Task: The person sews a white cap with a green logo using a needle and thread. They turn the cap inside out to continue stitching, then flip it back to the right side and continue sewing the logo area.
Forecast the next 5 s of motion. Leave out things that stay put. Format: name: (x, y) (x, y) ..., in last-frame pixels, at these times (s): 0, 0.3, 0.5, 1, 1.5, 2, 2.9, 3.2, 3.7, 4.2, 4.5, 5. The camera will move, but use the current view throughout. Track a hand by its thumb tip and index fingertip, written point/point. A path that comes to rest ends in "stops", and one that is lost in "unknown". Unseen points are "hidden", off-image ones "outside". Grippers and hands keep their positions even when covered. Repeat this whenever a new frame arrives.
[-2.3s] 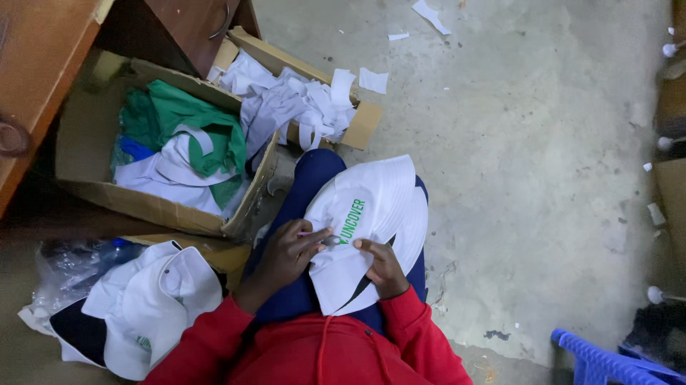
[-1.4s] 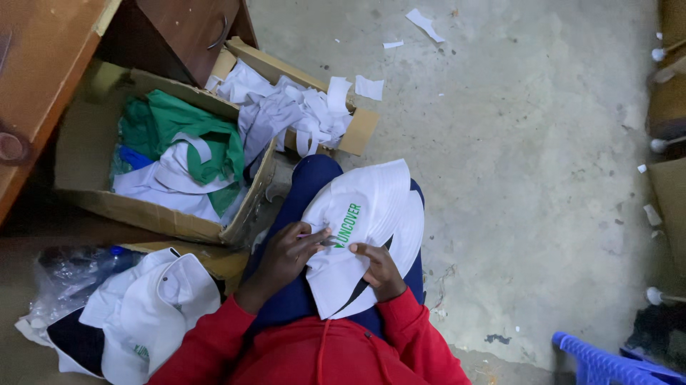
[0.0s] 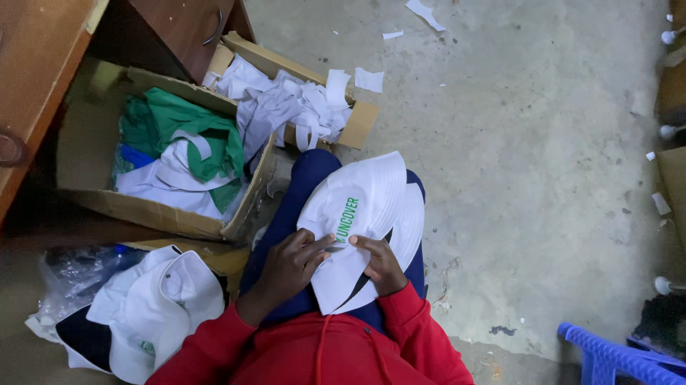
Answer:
left hand: (329, 261)/(333, 246) (329, 259)/(335, 247) (329, 260)/(333, 246) (331, 255)/(336, 249) (331, 255)/(336, 239) (334, 254)/(337, 245) (329, 251)/(337, 237) (327, 252)/(334, 239) (334, 253)/(341, 240) (330, 250)/(337, 239) (334, 248)/(340, 238) (323, 246)/(329, 233)

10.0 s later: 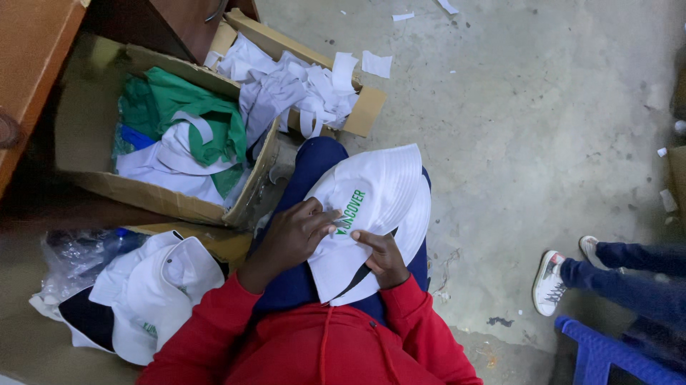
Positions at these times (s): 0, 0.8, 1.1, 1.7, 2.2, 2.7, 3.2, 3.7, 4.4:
left hand: (336, 233)/(339, 225) (339, 231)/(333, 227) (336, 230)/(340, 223) (338, 227)/(343, 220) (336, 228)/(343, 214) (336, 229)/(344, 216) (336, 227)/(343, 216) (335, 229)/(343, 217) (332, 221)/(341, 208)
right hand: (350, 242)/(355, 212) (351, 241)/(358, 209) (351, 239)/(357, 209) (350, 239)/(357, 207) (363, 249)/(365, 227) (363, 249)/(365, 225) (360, 247)/(357, 227) (357, 251)/(361, 223) (358, 245)/(359, 221)

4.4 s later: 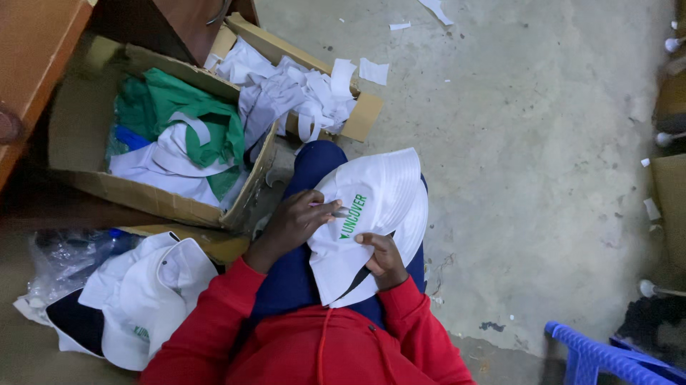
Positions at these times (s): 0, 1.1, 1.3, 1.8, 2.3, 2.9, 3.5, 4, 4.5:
right hand: (357, 249)/(358, 226) (360, 253)/(359, 228) (358, 248)/(358, 223) (354, 245)/(355, 217) (355, 248)/(347, 236) (357, 249)/(352, 225) (355, 252)/(358, 215) stops

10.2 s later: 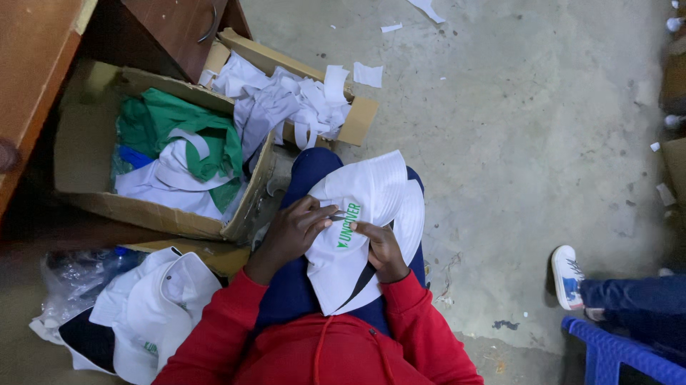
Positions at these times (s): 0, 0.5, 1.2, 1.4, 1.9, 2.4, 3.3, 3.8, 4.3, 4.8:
right hand: (349, 235)/(353, 208) (350, 235)/(354, 208) (349, 236)/(354, 207) (349, 236)/(355, 208) (349, 237)/(354, 209) (349, 237)/(354, 211) (351, 239)/(355, 211) (349, 237)/(353, 208) (347, 237)/(352, 209) (359, 217)/(357, 200)

